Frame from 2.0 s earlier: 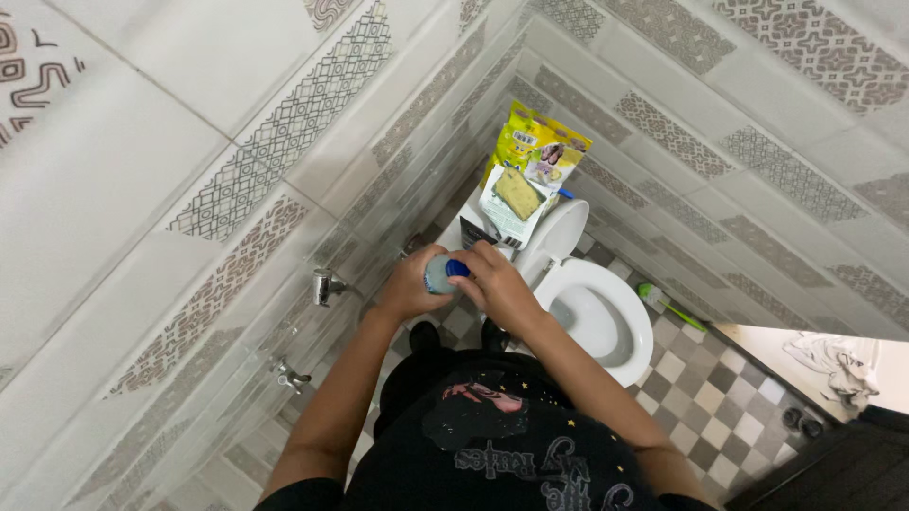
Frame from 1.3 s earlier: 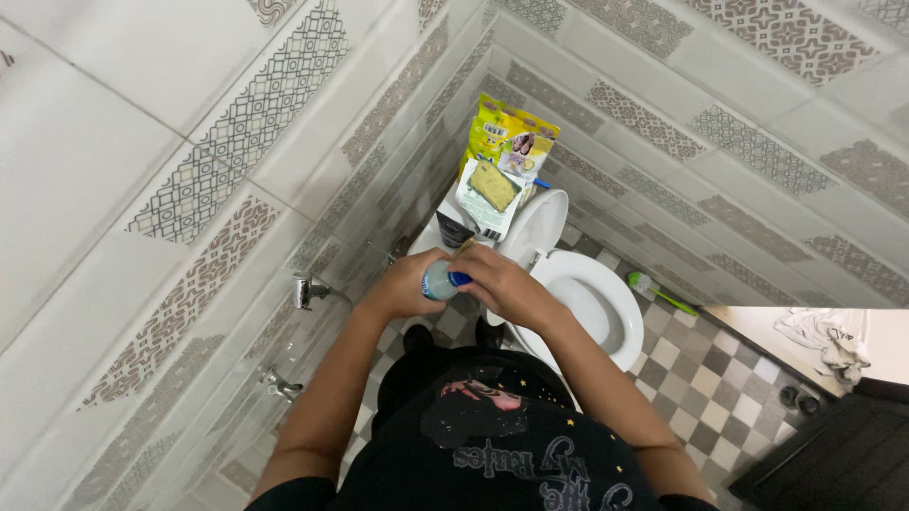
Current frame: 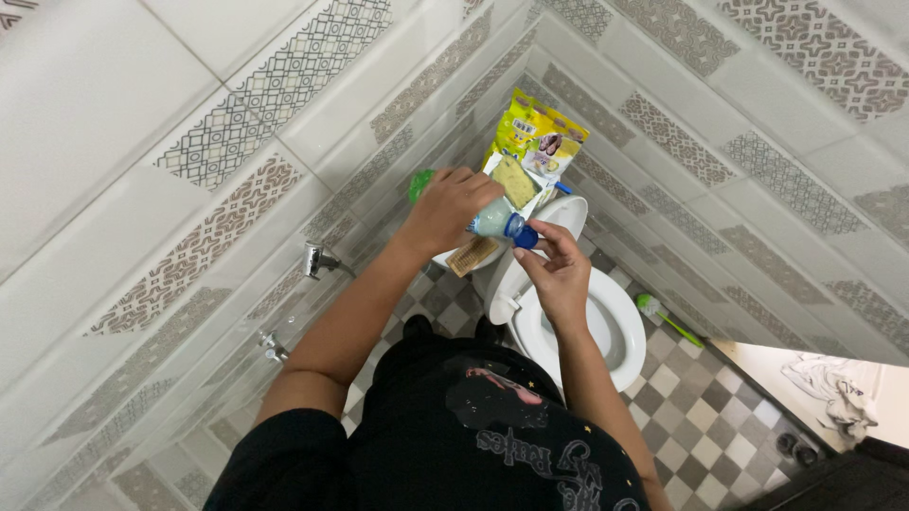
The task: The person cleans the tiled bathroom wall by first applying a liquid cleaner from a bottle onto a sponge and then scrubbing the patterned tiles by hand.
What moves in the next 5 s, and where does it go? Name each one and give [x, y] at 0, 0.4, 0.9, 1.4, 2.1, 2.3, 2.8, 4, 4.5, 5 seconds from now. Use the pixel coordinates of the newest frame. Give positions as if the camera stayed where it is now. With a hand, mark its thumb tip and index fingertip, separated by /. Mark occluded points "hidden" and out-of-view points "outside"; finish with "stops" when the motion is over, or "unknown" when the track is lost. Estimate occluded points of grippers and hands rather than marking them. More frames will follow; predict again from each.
plastic bottle with green liquid: [472, 210] [468, 209] [461, 204] [455, 205] [430, 231] [428, 232] [446, 229] [448, 240] stops
blue bottle cap: [527, 237] [522, 237] [514, 235] [525, 220] [529, 173] [522, 173] [461, 215] [449, 232] stops
yellow-green sponge: [514, 182] [514, 182] [514, 182] [514, 182] [514, 182] [514, 182] [514, 182] [512, 177] [534, 185] [556, 243]
white toilet lid: [548, 236] [548, 236] [548, 236] [548, 236] [548, 236] [548, 236] [548, 236] [548, 236] [548, 236] [527, 219]
left hand: [487, 228]/[500, 195] [474, 210]/[496, 194] [460, 204]/[489, 191] [468, 225]/[483, 187] [443, 248]/[442, 209] [444, 247]/[441, 212] [461, 246]/[455, 205] [468, 252]/[450, 219] [464, 262]/[442, 219] [454, 261]/[444, 228]
right hand: [518, 253]/[528, 223] [515, 253]/[525, 223] [510, 250]/[520, 222] [523, 235]/[536, 206] [533, 184]/[527, 162] [528, 185]/[520, 163] [474, 230]/[462, 204] [528, 200]/[529, 164] [535, 187]/[545, 186] [552, 233]/[554, 250]

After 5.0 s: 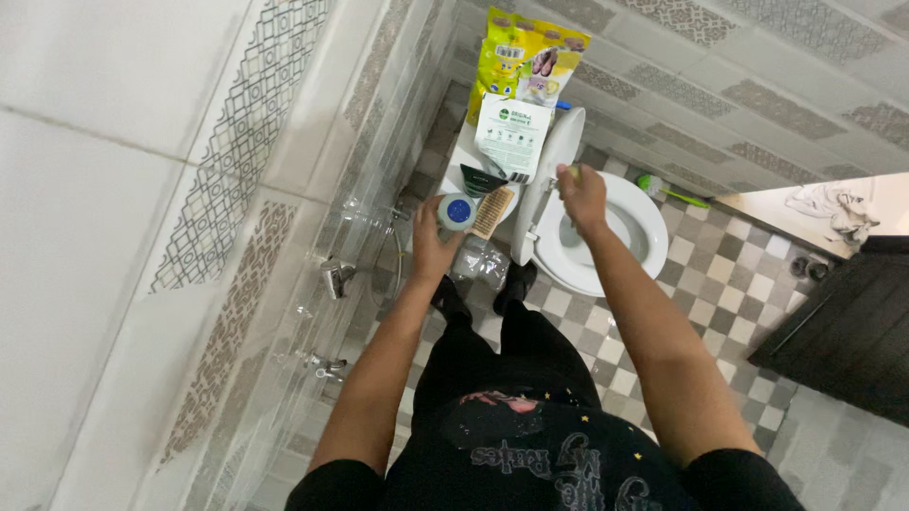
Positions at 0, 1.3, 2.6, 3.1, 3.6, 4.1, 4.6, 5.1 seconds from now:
yellow-green sponge: [567, 175] [691, 288] [624, 217] outside outside outside outside outside
white toilet lid: [551, 173] [645, 222] [615, 242] [615, 242] hidden hidden hidden hidden
left hand: [466, 229]/[445, 198] [588, 284]/[587, 264] [609, 255]/[609, 238] [451, 139]/[447, 128] [268, 35]/outside [307, 36]/outside outside outside
right hand: [559, 165]/[565, 181] [700, 261]/[692, 267] [630, 199]/[618, 208] outside outside outside unknown

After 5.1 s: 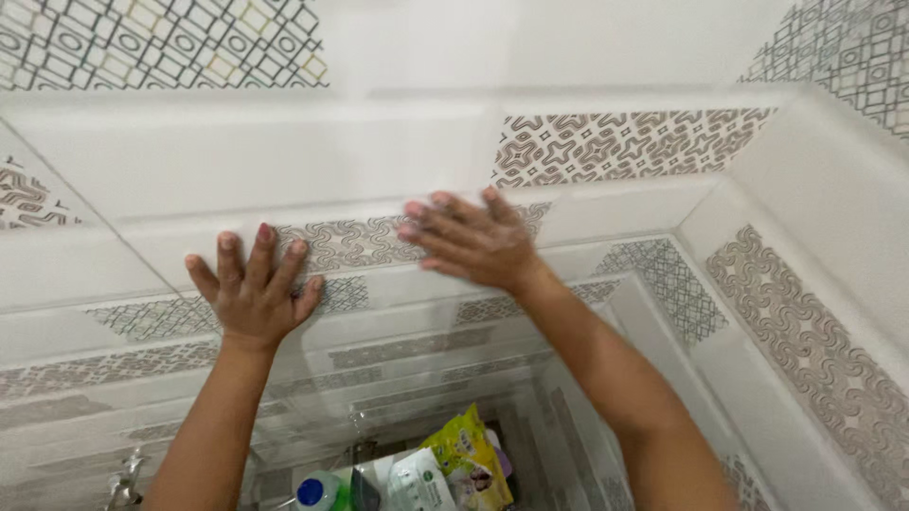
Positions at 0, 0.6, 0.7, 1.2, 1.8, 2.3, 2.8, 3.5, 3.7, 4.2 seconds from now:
yellow-green sponge: [635, 184] [579, 229] [570, 236] [485, 172] [484, 30] [507, 103] [526, 129] [620, 54] [324, 183] [372, 94]
right hand: [419, 263]/[403, 226] [468, 250]/[457, 220] [591, 197]/[609, 152] [492, 149]/[503, 88] [494, 2]/outside [511, 68]/outside [532, 113]/[550, 39] [629, 43]/outside [338, 154]/[318, 92] [386, 81]/outside

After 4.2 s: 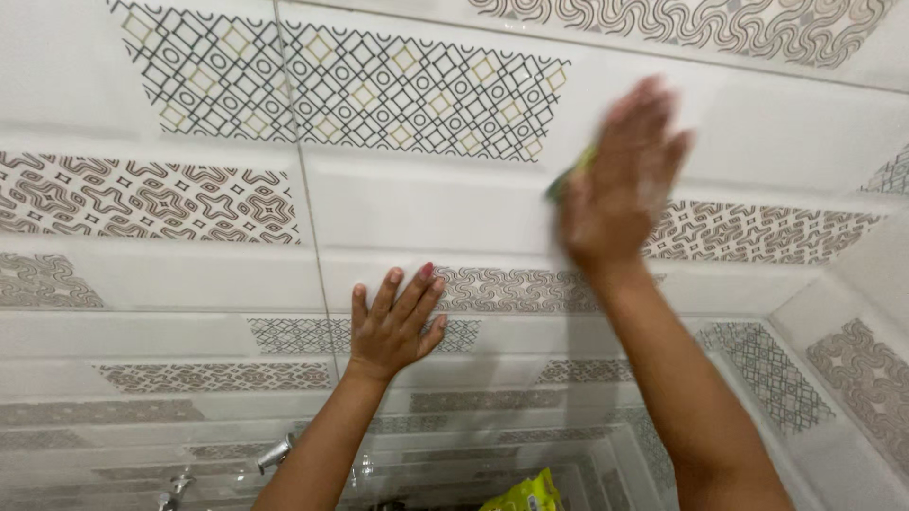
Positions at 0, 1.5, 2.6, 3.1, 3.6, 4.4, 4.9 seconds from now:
yellow-green sponge: [572, 176] [651, 293] [420, 70] hidden hidden [527, 131] [512, 153]
left hand: [441, 312]/[439, 274] [435, 320]/[430, 285] [414, 101]/[426, 20] [486, 280]/[529, 276] [451, 327]/[496, 327] [507, 138]/[547, 72] [637, 308]/[683, 292]
right hand: [585, 167]/[621, 107] [614, 298]/[644, 253] [607, 340]/[648, 290] [597, 339]/[636, 287] [600, 331]/[637, 283] [595, 341]/[637, 295] [619, 401]/[672, 355]

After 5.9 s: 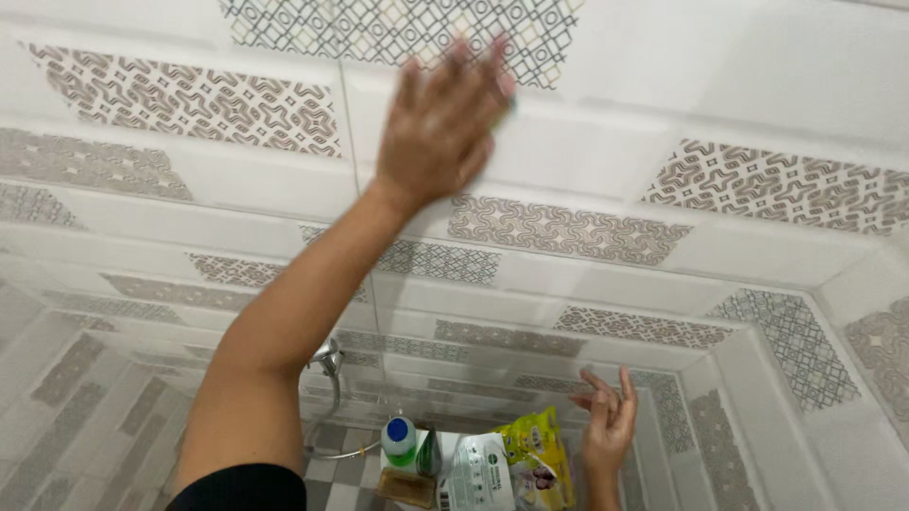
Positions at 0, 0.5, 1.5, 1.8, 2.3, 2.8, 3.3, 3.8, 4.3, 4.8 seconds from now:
yellow-green sponge: [507, 99] [420, 23] [605, 151] [658, 188] [766, 199] [873, 210] [892, 158] outside outside outside
left hand: [484, 123]/[506, 82] [420, 64]/[415, 2] [655, 197]/[732, 163] [538, 183]/[562, 133] [459, 220]/[475, 182] [462, 225]/[482, 189] [464, 220]/[483, 185] stops
right hand: [601, 393]/[624, 369] [598, 388]/[614, 364] [669, 397]/[666, 372] [634, 234]/[694, 189] [894, 186]/outside [813, 210]/[907, 209] [892, 135]/outside [880, 108]/outside outside outside

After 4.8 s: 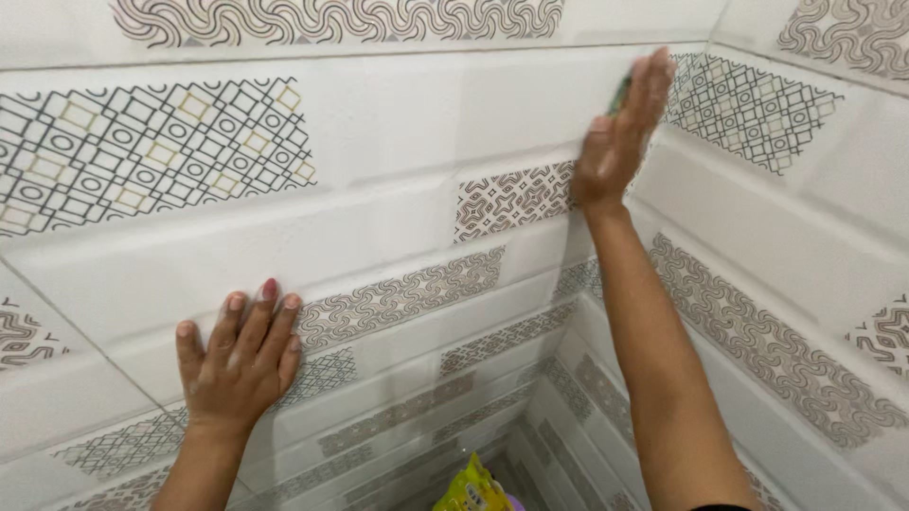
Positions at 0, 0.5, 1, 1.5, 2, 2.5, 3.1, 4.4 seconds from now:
yellow-green sponge: [621, 97] [593, 132] [430, 130] [476, 130] [518, 130] [552, 130] [587, 130] hidden
left hand: [296, 334]/[295, 291] [279, 339]/[276, 295] [271, 345]/[268, 303] [277, 344]/[275, 301] [276, 340]/[275, 297] [292, 336]/[288, 293] [283, 339]/[281, 295] [275, 345]/[256, 303]
right hand: [605, 114]/[644, 60] [576, 145]/[617, 102] [427, 140]/[417, 76] [391, 146]/[361, 91] [516, 145]/[522, 90] [498, 156]/[505, 99] [565, 145]/[603, 104] [319, 349]/[272, 348]

